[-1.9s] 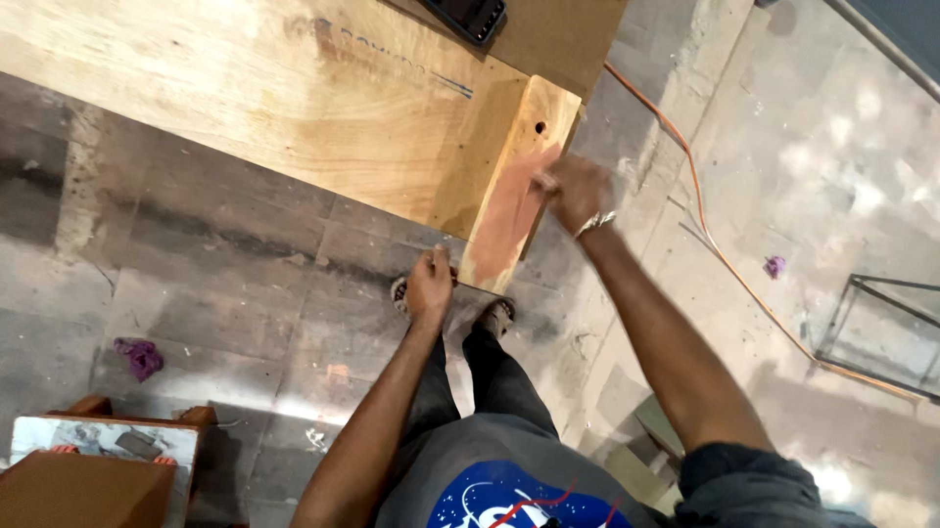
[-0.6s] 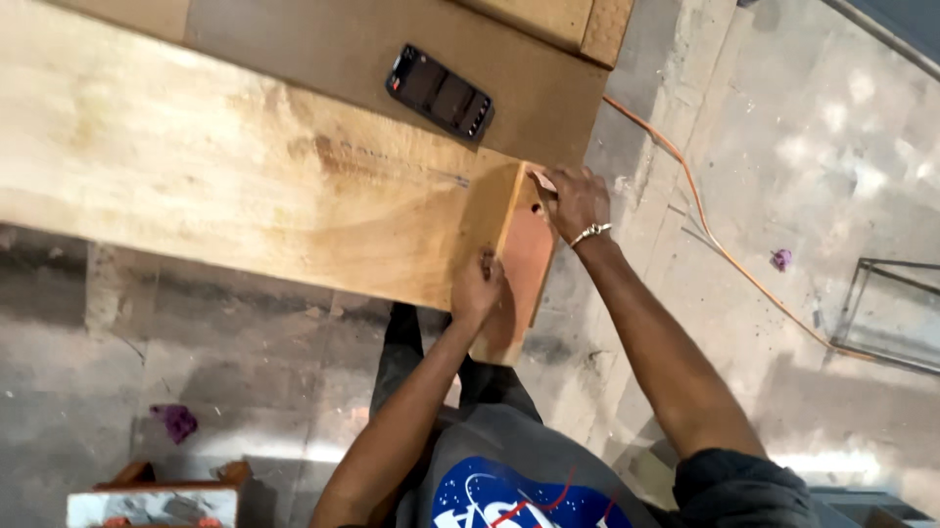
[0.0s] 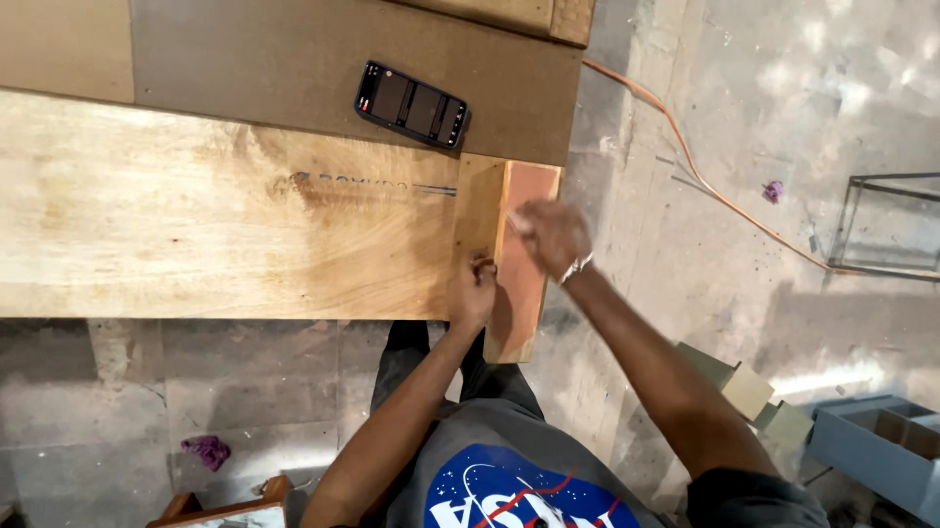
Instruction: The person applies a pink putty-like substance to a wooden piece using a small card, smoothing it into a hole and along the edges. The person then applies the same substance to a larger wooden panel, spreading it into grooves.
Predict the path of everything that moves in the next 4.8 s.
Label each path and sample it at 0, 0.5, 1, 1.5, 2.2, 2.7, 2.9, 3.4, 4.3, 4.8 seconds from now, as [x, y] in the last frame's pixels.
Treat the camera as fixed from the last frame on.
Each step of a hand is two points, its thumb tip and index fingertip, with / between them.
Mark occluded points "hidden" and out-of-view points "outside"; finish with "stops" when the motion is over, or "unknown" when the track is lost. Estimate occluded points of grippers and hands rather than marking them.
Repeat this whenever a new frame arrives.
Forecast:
small putty spreader card: [520, 221] [551, 204] [553, 188] [543, 261] [514, 292] [534, 311] [537, 364] [516, 338] [550, 310] [545, 294]
left hand: [486, 265]/[485, 253] [483, 266]/[483, 257] [487, 268]/[485, 261] [486, 268]/[486, 262] [466, 250]/[475, 250] [459, 293]/[474, 291] [456, 312]/[475, 314] [454, 314]/[472, 313] [534, 242]/[527, 210] [537, 242]/[524, 218]
right hand: [522, 230]/[521, 215] [554, 215]/[550, 189] [550, 193]/[551, 184] [558, 272]/[536, 252] [516, 301]/[517, 287] [543, 322]/[530, 307] [561, 360]/[527, 349] [525, 345]/[519, 327] [556, 315]/[552, 306] [549, 299]/[542, 289]

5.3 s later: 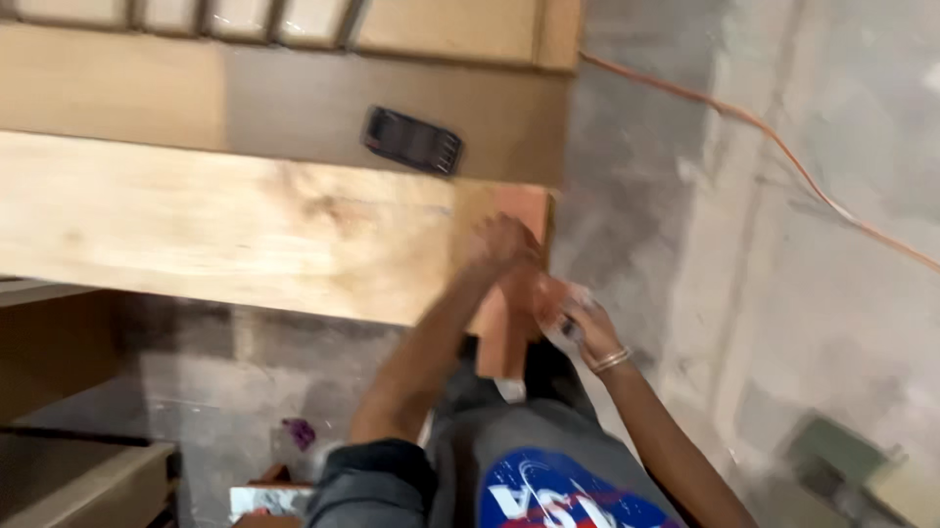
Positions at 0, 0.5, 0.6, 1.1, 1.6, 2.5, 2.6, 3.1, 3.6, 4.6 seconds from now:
small putty spreader card: [560, 305] [589, 262] [586, 259] [587, 286] [570, 285] [560, 259] [581, 238] [558, 112] [562, 79] [560, 121]
left hand: [533, 258]/[528, 246] [531, 272]/[547, 225] [536, 299]/[559, 242] [509, 327]/[561, 294] [530, 331]/[543, 250] [505, 290]/[516, 231] [513, 289]/[534, 237] [543, 225]/[524, 199] [534, 207]/[501, 183] [519, 183]/[477, 165]
right hand: [564, 302]/[559, 303] [601, 257]/[581, 245] [597, 251]/[572, 232] [600, 278]/[571, 267] [586, 277]/[559, 260] [574, 250]/[558, 241] [595, 233]/[579, 225] [587, 119]/[552, 112] [578, 87]/[556, 73] [581, 125]/[566, 113]

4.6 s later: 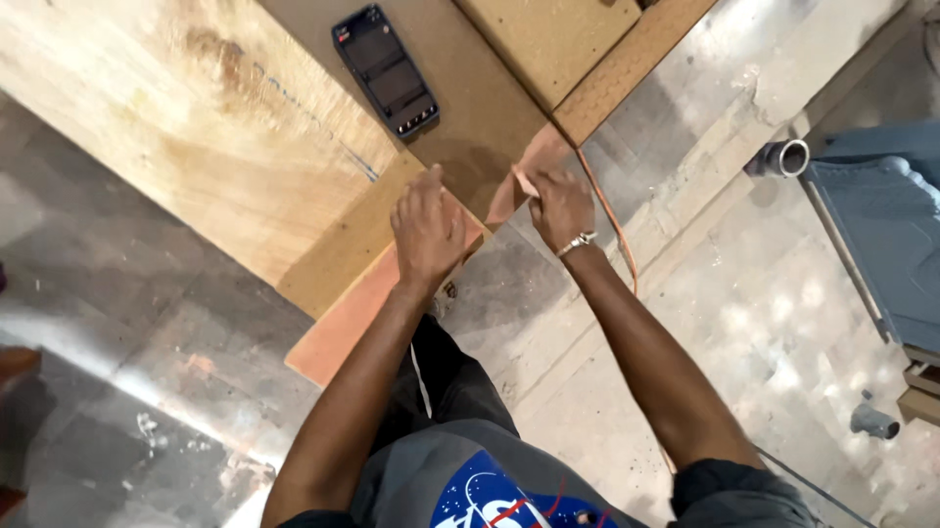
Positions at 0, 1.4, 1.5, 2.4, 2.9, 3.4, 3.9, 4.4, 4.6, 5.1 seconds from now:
small putty spreader card: [526, 182] outside outside outside [434, 125] [427, 113] [432, 150] [429, 152] [448, 163] [488, 169]
black smartphone: [385, 72] [234, 121] [210, 125] [229, 121] stops
left hand: [457, 213]/[431, 166] [283, 131]/[187, 151] [267, 141]/[168, 158] [334, 100]/[301, 59] [337, 149]/[298, 109] [373, 190]/[338, 171] [442, 245]/[418, 245] [452, 235]/[427, 236] [454, 233]/[428, 235] [459, 244]/[435, 246]
right hand: [540, 200]/[535, 180] outside outside outside [461, 139]/[425, 130] [447, 132]/[420, 114] [449, 148]/[429, 148] [448, 149]/[425, 151] [464, 154]/[442, 161] [499, 147]/[469, 178]

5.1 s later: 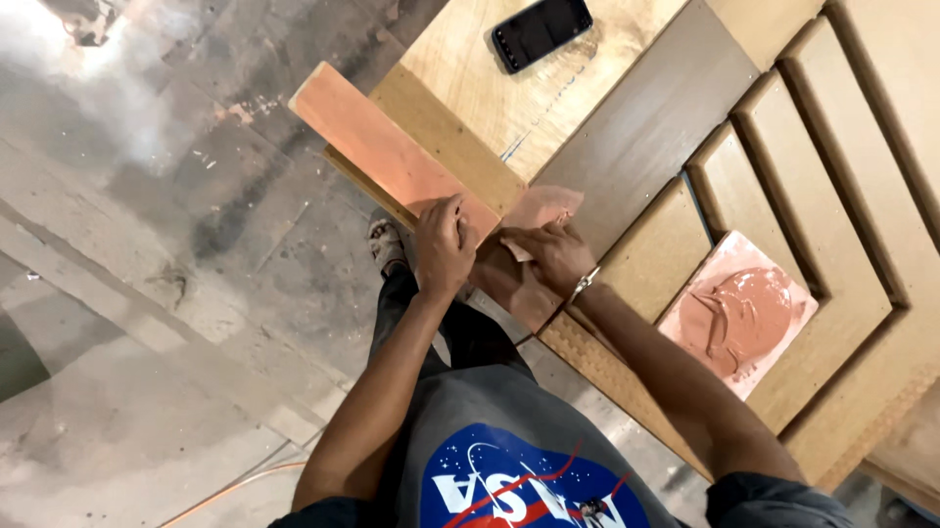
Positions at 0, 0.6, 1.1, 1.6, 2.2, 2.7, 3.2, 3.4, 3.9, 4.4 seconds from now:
small putty spreader card: [519, 246] [566, 198] [489, 278] [487, 286] [512, 250] [502, 290] [502, 239] [474, 280] [501, 309] [494, 285]
left hand: [463, 218]/[461, 195] [439, 243]/[436, 218] [424, 259]/[414, 252] [422, 271]/[424, 260] [425, 262]/[429, 257] [433, 249]/[432, 245] [417, 241]/[431, 249] [417, 239]/[428, 243] [424, 237]/[442, 240] [429, 232]/[435, 232]
right hand: [537, 254]/[510, 230] [569, 214]/[568, 197] [504, 276]/[485, 262] [507, 297]/[487, 274] [525, 255]/[509, 244] [522, 303]/[509, 283] [508, 251]/[500, 234] [484, 299]/[476, 277] [525, 318]/[504, 300] [511, 290]/[505, 274]

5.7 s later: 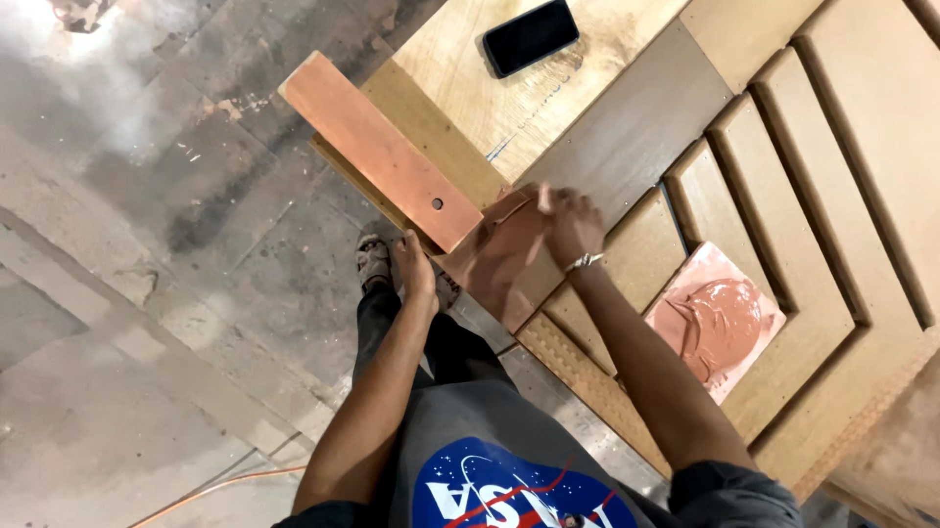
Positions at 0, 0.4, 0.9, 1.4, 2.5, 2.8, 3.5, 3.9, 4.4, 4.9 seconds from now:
small putty spreader card: [545, 198] [498, 214] [481, 263] [526, 216] [673, 309] [643, 319] [563, 265] [463, 198] [429, 138] [424, 157]
left hand: [408, 232]/[406, 235] [409, 242]/[415, 240] [406, 234]/[417, 232] [413, 239]/[411, 246] [539, 277]/[538, 282] [534, 261]/[531, 268] [447, 87]/[438, 102] [460, 128]/[460, 141] [474, 73]/[457, 94] [551, 64]/[506, 125]
right hand: [547, 221]/[554, 197] [502, 230]/[499, 215] [497, 282]/[464, 261] [527, 227]/[533, 215] [662, 318]/[665, 322] [641, 336]/[648, 325] [574, 267]/[574, 260] [466, 205]/[471, 208] [433, 144]/[433, 131] [418, 160]/[429, 169]

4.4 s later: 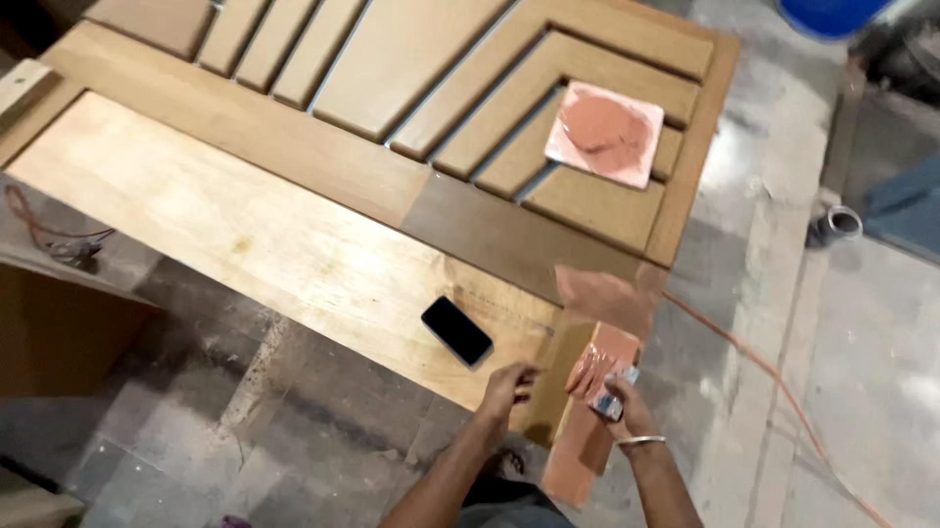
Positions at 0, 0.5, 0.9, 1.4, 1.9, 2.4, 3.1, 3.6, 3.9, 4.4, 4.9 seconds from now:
small putty spreader card: [601, 380] [598, 380] [582, 321] [545, 363] [567, 373] [550, 333] [585, 328] [584, 324] [545, 334] [555, 368] [555, 375]
left hand: [521, 363]/[536, 371] [514, 311]/[554, 328] [513, 272]/[533, 302] [504, 253]/[539, 302] [526, 278]/[541, 309] [519, 284]/[526, 311] [506, 289]/[512, 310] [511, 285]/[516, 305] [507, 299]/[512, 318] [519, 309]/[521, 328] [514, 319]/[516, 337]
right hand: [604, 375]/[593, 379] [603, 384]/[603, 373] [554, 330]/[585, 321] [548, 367]/[551, 363] [564, 373]/[555, 378] [544, 344]/[555, 336] [578, 332]/[592, 325] [578, 333]/[591, 321] [539, 345]/[552, 334] [541, 382]/[565, 368] [545, 384]/[567, 374]

